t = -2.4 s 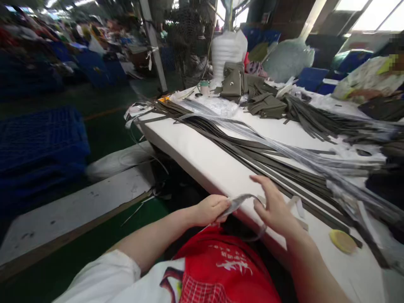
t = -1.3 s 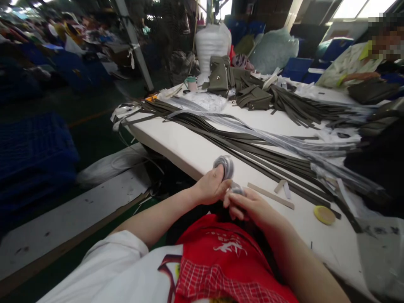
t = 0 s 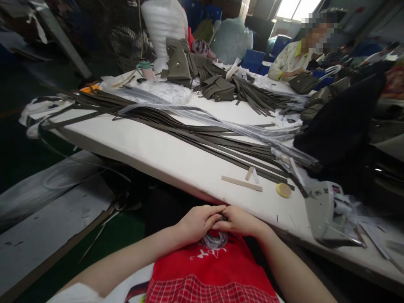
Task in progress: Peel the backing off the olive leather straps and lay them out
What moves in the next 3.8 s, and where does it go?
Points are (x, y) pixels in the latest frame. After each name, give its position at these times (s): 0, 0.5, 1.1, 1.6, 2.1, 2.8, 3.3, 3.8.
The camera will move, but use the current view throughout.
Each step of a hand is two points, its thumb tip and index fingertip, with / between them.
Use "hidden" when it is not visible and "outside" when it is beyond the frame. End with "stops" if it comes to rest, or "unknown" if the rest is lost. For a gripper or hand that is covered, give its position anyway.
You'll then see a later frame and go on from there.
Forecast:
olive strap in clear plastic sleeve: (215, 234) (213, 232) (210, 231) (210, 227) stops
tan and white paper strip: (252, 173) (253, 172) (231, 232) (224, 230) (208, 234) (211, 235) (208, 235) (203, 239)
left hand: (220, 217)/(227, 210) (219, 215)/(214, 222) (217, 209)/(217, 215) (216, 206)/(218, 216) (216, 206)/(218, 216) (216, 206)/(218, 215) (215, 208)/(217, 214) (215, 210)/(214, 220)
right hand: (214, 226)/(214, 225) (256, 174)/(255, 166) (223, 210)/(219, 212) (224, 225)/(223, 222) (217, 224)/(212, 214) (217, 234)/(214, 236) (213, 223)/(212, 226) (213, 233)/(208, 229)

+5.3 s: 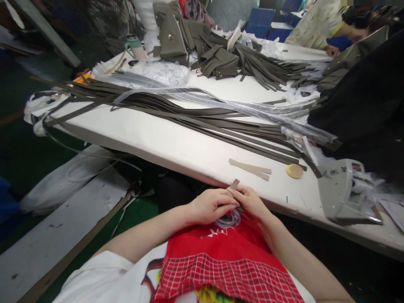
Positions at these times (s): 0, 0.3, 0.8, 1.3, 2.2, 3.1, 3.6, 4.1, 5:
olive strap in clear plastic sleeve: (227, 217) (222, 215) (224, 215) (225, 216) (221, 215) (229, 191) (248, 194) (256, 185) (250, 184)
tan and white paper strip: (234, 185) (233, 188) (229, 197) (228, 207) (230, 209) (231, 189) (250, 194) (259, 190) (251, 185)
small piece of clear tape: hidden hidden hidden hidden hidden hidden (379, 218) (321, 205) hidden
left hand: (235, 207)/(239, 211) (229, 205)/(232, 205) (228, 201)/(226, 206) (228, 201)/(227, 211) (230, 210)/(233, 211) (239, 180)/(235, 180) (263, 187)/(253, 184) (267, 184)/(257, 180) (255, 180)/(251, 175)
right hand: (228, 190)/(225, 196) (230, 190)/(230, 196) (232, 200)/(227, 202) (232, 204)/(231, 209) (233, 210)/(229, 212) (400, 204)/(383, 205) (386, 219)/(376, 221) (325, 213)/(321, 218) (250, 190)/(249, 199)

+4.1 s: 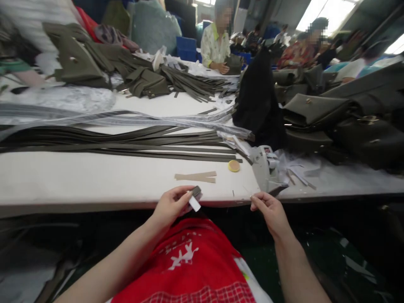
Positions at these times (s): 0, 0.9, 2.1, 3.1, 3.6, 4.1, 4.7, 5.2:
olive strap in clear plastic sleeve: (191, 199) (185, 200) (177, 196) (183, 190) (200, 183) hidden hidden hidden
olive strap in clear plastic sleeve: (148, 117) (148, 117) (148, 117) (148, 117) (148, 117) (148, 117) (133, 116) (117, 115)
tan and white paper strip: (194, 203) (186, 200) (179, 201) (181, 197) (202, 186) hidden hidden hidden
left hand: (196, 195)/(195, 191) (183, 195)/(187, 190) (180, 205)/(185, 190) (180, 200)/(185, 190) unknown
right hand: (251, 199)/(252, 204) (185, 207)/(190, 215) (187, 202)/(185, 204) (188, 197)/(186, 198) (211, 180)/(204, 182) (279, 106)/(273, 115) (226, 138)/(227, 136) (191, 111)/(195, 124)

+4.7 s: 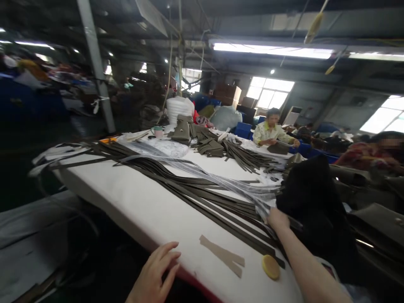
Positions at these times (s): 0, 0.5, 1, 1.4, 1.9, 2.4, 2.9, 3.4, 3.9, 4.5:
olive strap in clear plastic sleeve: (196, 168) (191, 169) outside (122, 241) (141, 296) (151, 284) (138, 267) (169, 252) (149, 250) (122, 234)
left hand: (176, 267)/(179, 257) (178, 257)/(182, 250) unknown
right hand: (268, 218)/(270, 216) (243, 187)/(243, 197) outside (131, 256)/(128, 254) (136, 261)/(130, 269) (156, 257)/(145, 284) outside (162, 250)/(162, 229) (144, 287)/outside outside

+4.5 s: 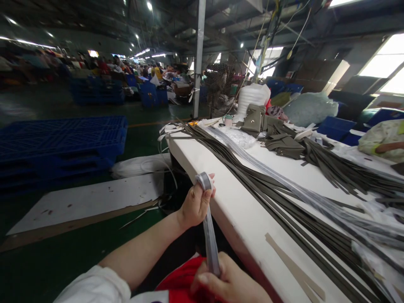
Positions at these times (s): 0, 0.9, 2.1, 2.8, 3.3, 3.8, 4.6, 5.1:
olive strap in clear plastic sleeve: (206, 194) (218, 206) (223, 236) (237, 286) (231, 295) (231, 291) (229, 288) (229, 293)
tan and white paper strip: (295, 268) (295, 268) (295, 268) (295, 268) (281, 249) (283, 245) (261, 264) (241, 282)
left hand: (210, 192)/(218, 182) (226, 211)/(222, 210) (230, 219)/(230, 243) (250, 259)/(256, 267) (244, 274)/(233, 280) (245, 273)/(236, 279) (245, 266)/(242, 280) (240, 266)/(241, 285)
right hand: (202, 273)/(198, 293) (245, 247)/(237, 262) (242, 234)/(240, 252) (237, 284)/(238, 286) (291, 266)/(291, 262) (294, 263)/(291, 265) (240, 288)/(246, 301) (247, 275)/(251, 283)

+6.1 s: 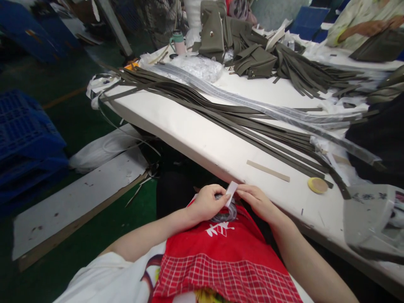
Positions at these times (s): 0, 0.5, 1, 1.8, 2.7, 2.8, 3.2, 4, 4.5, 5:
olive strap in clear plastic sleeve: (224, 211) (228, 212) (226, 199) (243, 200) (245, 189) (243, 188) (230, 182) (231, 177) (241, 183) (236, 179)
tan and white paper strip: (231, 193) (233, 194) (236, 196) (254, 202) (252, 193) (250, 191) (236, 184) (232, 175) (244, 191) (237, 185)
small piece of clear tape: hidden hidden hidden hidden (310, 212) (280, 202) (241, 191) hidden hidden hidden
left hand: (229, 195)/(227, 201) (234, 200)/(228, 195) (238, 187)/(237, 188) (254, 197)/(248, 193) (252, 190)/(246, 185) (250, 188)/(245, 183) (235, 182)/(233, 177) (238, 177)/(234, 172) (245, 197)/(250, 187) (238, 188)/(239, 178)
right hand: (234, 192)/(236, 203) (230, 200)/(231, 201) (242, 205)/(231, 186) outside/(399, 245) (321, 220)/(306, 218) (289, 204)/(278, 205) (243, 193)/(240, 199) (237, 190)/(232, 194) (237, 184)/(235, 189) (244, 191)/(238, 183)

